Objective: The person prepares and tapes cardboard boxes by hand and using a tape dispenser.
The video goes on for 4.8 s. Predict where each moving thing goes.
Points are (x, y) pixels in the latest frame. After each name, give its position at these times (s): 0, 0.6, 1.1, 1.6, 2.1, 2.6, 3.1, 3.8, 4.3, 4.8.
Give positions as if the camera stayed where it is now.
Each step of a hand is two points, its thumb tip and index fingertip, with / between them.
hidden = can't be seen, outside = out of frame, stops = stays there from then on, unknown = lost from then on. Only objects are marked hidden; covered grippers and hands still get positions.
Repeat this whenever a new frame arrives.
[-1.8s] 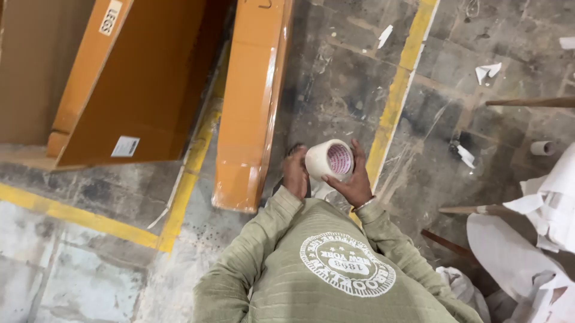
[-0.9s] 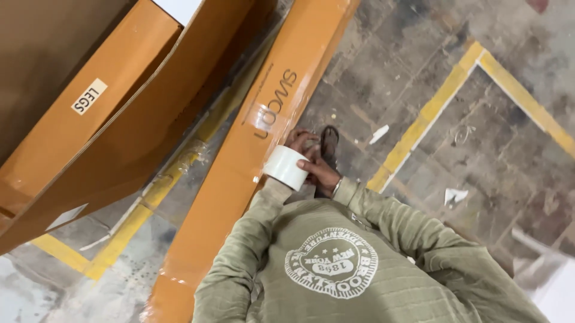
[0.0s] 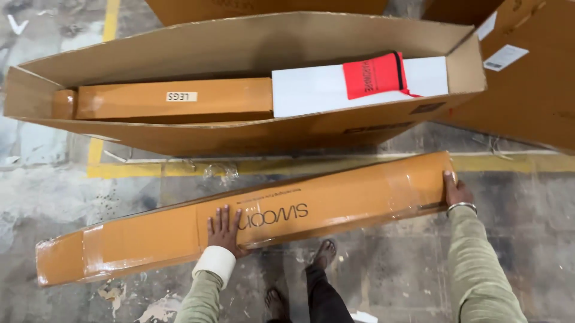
white tape roll: (215, 265) (197, 291) (218, 288) outside outside outside outside outside outside outside
sealed orange Swoon box: (247, 220) (243, 247) (219, 264) (254, 283) (264, 314) (264, 319) outside outside outside outside
left hand: (251, 251)/(238, 208) (232, 289)/(233, 242) (252, 258)/(238, 238) unknown
right hand: (447, 171)/(455, 182) (461, 254)/(474, 269) (466, 306)/(466, 313) (475, 299)/(471, 300) (502, 317)/(495, 316) outside outside outside outside outside

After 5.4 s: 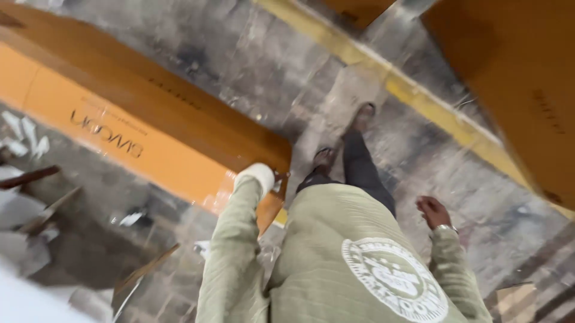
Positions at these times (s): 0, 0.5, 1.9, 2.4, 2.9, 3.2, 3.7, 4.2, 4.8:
white tape roll: (256, 178) (264, 166) outside outside outside outside outside outside outside
sealed orange Swoon box: (126, 121) (131, 127) outside stops
large open orange carton: (355, 11) (355, 11) outside outside outside outside stops
left hand: (287, 175)/(277, 172) (287, 131)/(282, 133) outside outside outside outside outside outside outside
right hand: (420, 199)/(419, 197) outside outside outside outside outside outside outside outside

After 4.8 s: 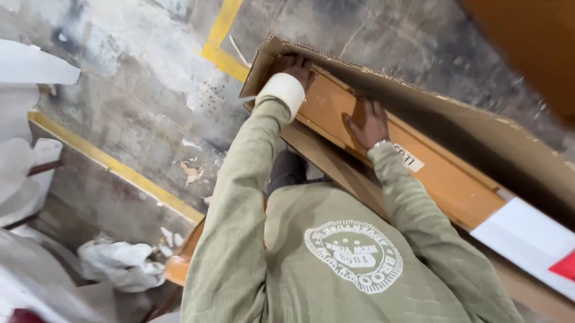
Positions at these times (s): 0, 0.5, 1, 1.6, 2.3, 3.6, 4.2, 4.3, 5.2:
white tape roll: (282, 93) (279, 89) (280, 92) (234, 97) (247, 101) (245, 98) (199, 80) (191, 74) (235, 79)
large open orange carton: (440, 170) (409, 165) (408, 160) (396, 158) (391, 144) (391, 146) (380, 138) (379, 134) (375, 133)
left hand: (317, 77)/(310, 61) (322, 72)/(317, 59) (300, 64)/(298, 64) (299, 80)/(298, 73) (294, 111)/(283, 57) (280, 105)/(297, 71) (249, 75)/(260, 54) (238, 71)/(249, 57) (272, 85)/(271, 64)
right hand: (347, 118)/(362, 97) (338, 77)/(347, 73) (337, 86)/(349, 74) (336, 79)/(351, 75) (325, 35)/(331, 49) (295, 90)/(320, 71) (283, 101)/(289, 98) (293, 107)/(300, 105) (298, 70)/(299, 80)

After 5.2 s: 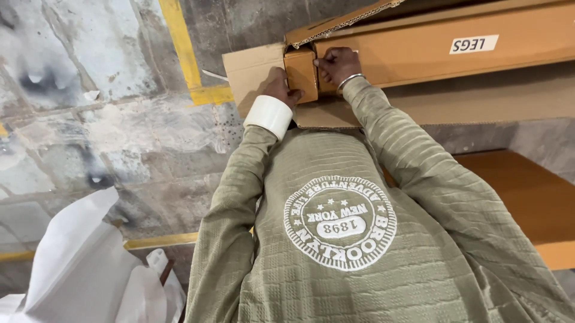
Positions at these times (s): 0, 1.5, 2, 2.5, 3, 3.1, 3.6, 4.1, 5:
white tape roll: (269, 116) (271, 120) (274, 120) (273, 116) (275, 118) (273, 118) (260, 129) (269, 126) (283, 124)
small orange cardboard spacer: (301, 76) (299, 78) (301, 81) (302, 72) (300, 74) (299, 74) (293, 80) (306, 79) (311, 83)
left hand: (303, 94)/(286, 76) (305, 107)/(287, 83) (306, 105)/(288, 79) (306, 103)/(288, 78) (320, 88)/(284, 75) (319, 87)/(284, 75) (282, 94)/(282, 81) (288, 87)/(285, 78) (298, 97)/(287, 86)
right hand: (315, 61)/(322, 68) (316, 66)/(323, 71) (318, 79)/(324, 75) (317, 57)/(324, 61) (319, 104)/(316, 91) (319, 106)/(311, 91) (306, 82)/(292, 57) (315, 68)/(327, 60) (320, 78)/(322, 72)

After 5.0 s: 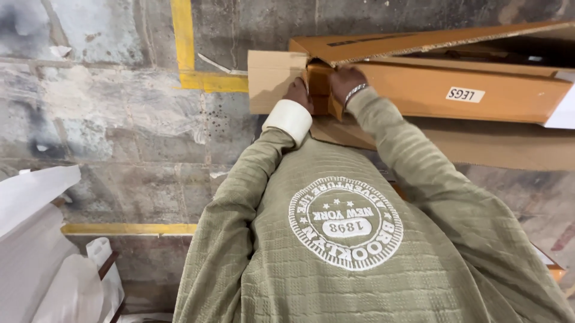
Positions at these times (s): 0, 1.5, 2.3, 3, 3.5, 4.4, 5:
white tape roll: (287, 121) (271, 124) (277, 122) (240, 118) (276, 125) (296, 112) (289, 95)
large open orange carton: (445, 90) (445, 90) (445, 90) (451, 82) (458, 86) (442, 86) (445, 73)
small orange cardboard spacer: (319, 87) (318, 79) (316, 77) (319, 79) (327, 75) hidden hidden
left hand: (308, 97)/(299, 85) (313, 93)/(307, 76) (307, 108)/(319, 93) (286, 88)/(277, 75) (331, 109)/(308, 71) (323, 111)/(328, 84) (331, 69)/(312, 39)
right hand: (335, 83)/(336, 78) (399, 72)/(398, 48) (346, 85)/(339, 77) (345, 99)/(324, 83) (333, 103)/(330, 71) (342, 84)/(342, 68) (335, 101)/(341, 54)

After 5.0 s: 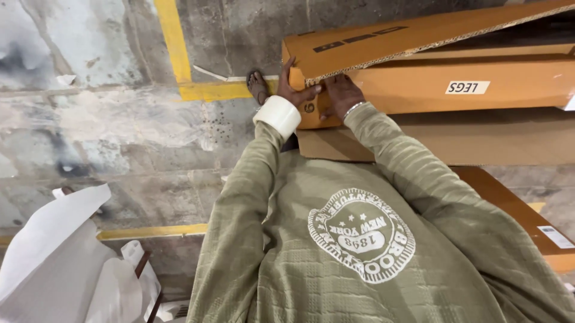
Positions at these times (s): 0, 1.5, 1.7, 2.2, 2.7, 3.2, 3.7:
white tape roll: (278, 117) (252, 151) (267, 156) (269, 149) (273, 146) stops
large open orange carton: (436, 85) (435, 103) (446, 110) (454, 122) (452, 131) (454, 133) (452, 138)
left hand: (317, 88)/(295, 57) (250, 115)/(249, 109) (283, 117)/(274, 117) (276, 109)/(278, 107) (305, 114)/(289, 106) (310, 116)/(289, 105) (297, 108)/(292, 97)
right hand: (323, 120)/(326, 71) (324, 121)/(327, 82) (324, 121)/(328, 85) stops

